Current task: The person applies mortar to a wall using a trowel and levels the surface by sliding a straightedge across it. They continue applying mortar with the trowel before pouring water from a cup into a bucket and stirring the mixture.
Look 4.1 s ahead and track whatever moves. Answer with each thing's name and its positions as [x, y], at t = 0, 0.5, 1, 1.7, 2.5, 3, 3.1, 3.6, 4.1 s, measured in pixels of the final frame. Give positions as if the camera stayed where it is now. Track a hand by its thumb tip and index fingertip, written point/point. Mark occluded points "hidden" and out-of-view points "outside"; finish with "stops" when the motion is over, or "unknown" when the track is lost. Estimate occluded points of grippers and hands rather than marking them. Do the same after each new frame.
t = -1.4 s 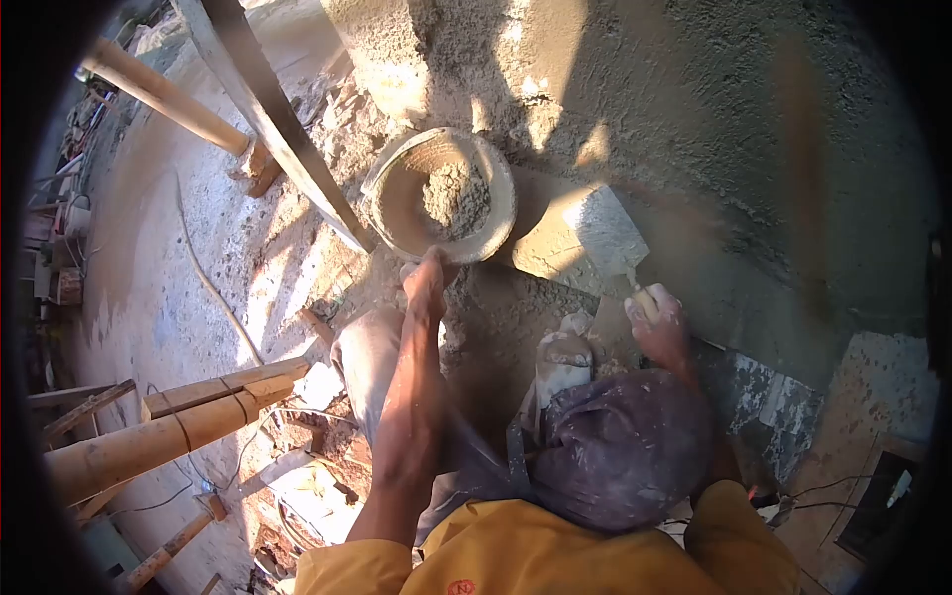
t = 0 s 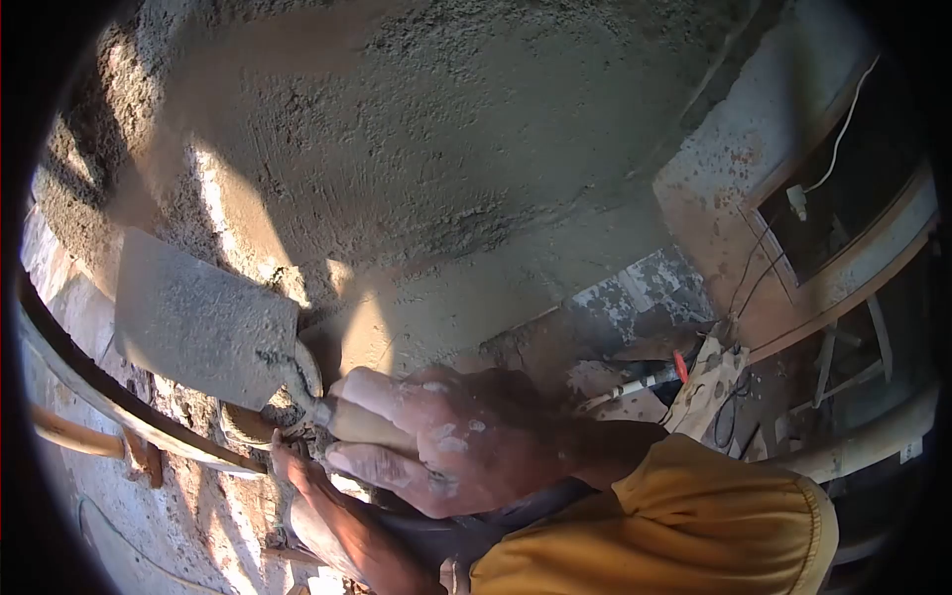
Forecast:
round mortar bucket: [259, 416] [270, 391] [271, 393] [443, 434] [553, 592] outside outside outside outside
steel trowel with wooden handle: [235, 336] [231, 385] [377, 283] [543, 408] outside outside outside outside outside
translucent plastic cup: hidden hidden hidden hidden [713, 526] [659, 545] [666, 539] [698, 572] [706, 573]
left hand: [275, 433]/[280, 433] [275, 443]/[274, 440] [285, 434]/[286, 440] [387, 482]/[391, 468] outside outside outside outside outside
right hand: [361, 456]/[347, 409] [365, 447]/[367, 425] [430, 350]/[443, 344] [554, 520]/[566, 465] [711, 571]/[711, 575] [669, 545]/[671, 545] [674, 544]/[673, 550] [700, 584]/[697, 585] [706, 586]/[710, 584]

